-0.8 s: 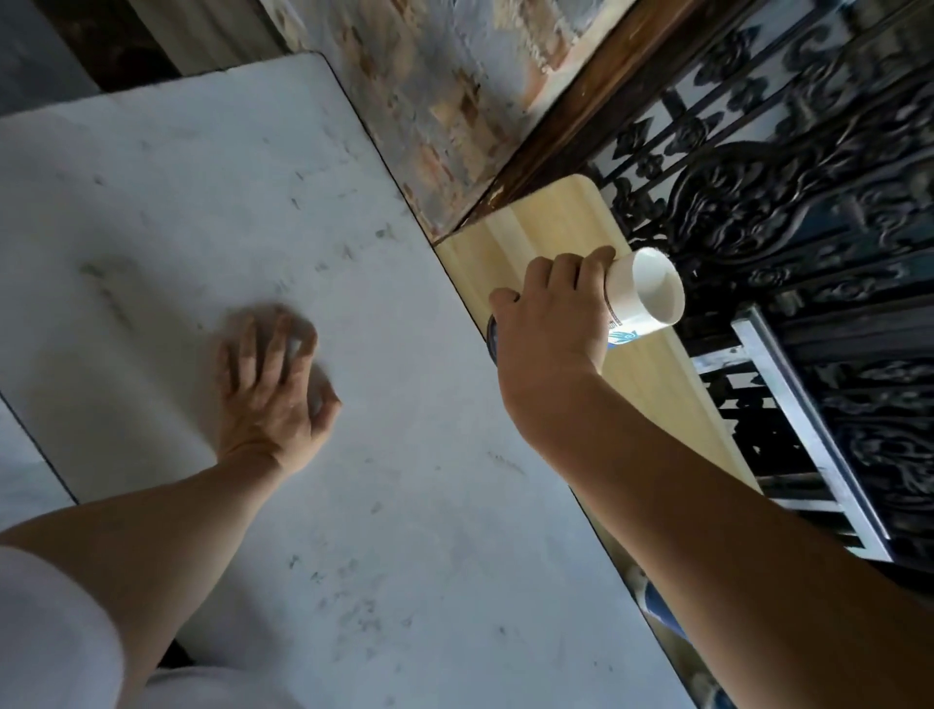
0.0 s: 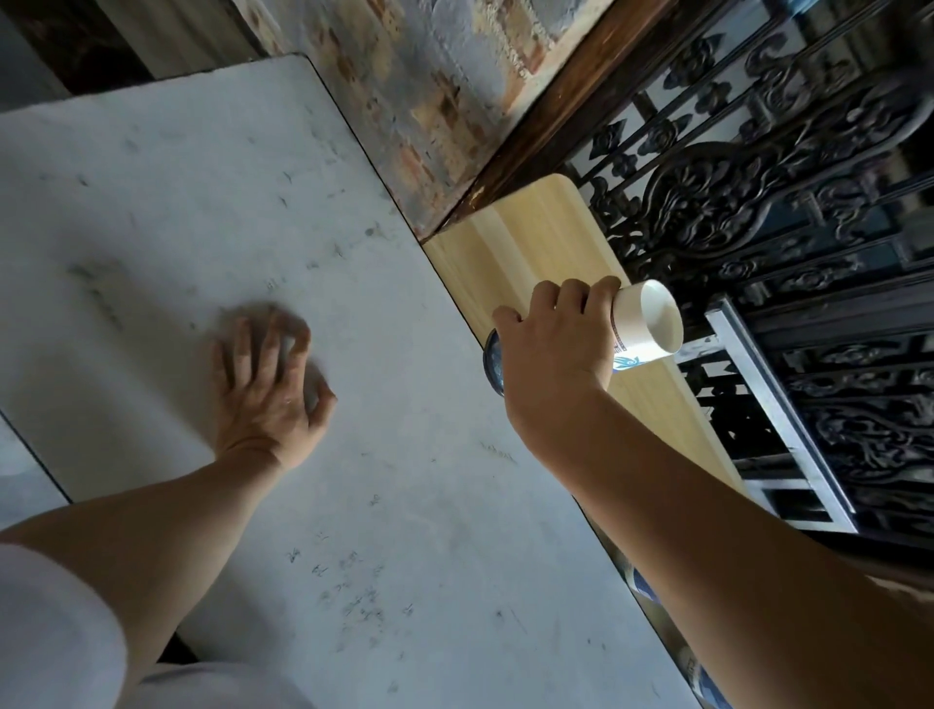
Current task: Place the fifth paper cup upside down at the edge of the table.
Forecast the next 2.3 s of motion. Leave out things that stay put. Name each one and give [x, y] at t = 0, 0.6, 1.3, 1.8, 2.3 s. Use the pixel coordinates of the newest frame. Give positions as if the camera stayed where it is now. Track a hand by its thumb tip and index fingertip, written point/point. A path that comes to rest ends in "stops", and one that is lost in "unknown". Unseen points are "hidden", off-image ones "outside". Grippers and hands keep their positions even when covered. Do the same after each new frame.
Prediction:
blue and white paper cup with black lid: [591, 338] [569, 336] [504, 307] [546, 297] [530, 316]
right hand: [552, 366]/[528, 309] [526, 363]/[507, 306] [489, 336]/[524, 271] [504, 308]/[560, 296] [492, 331]/[546, 319]

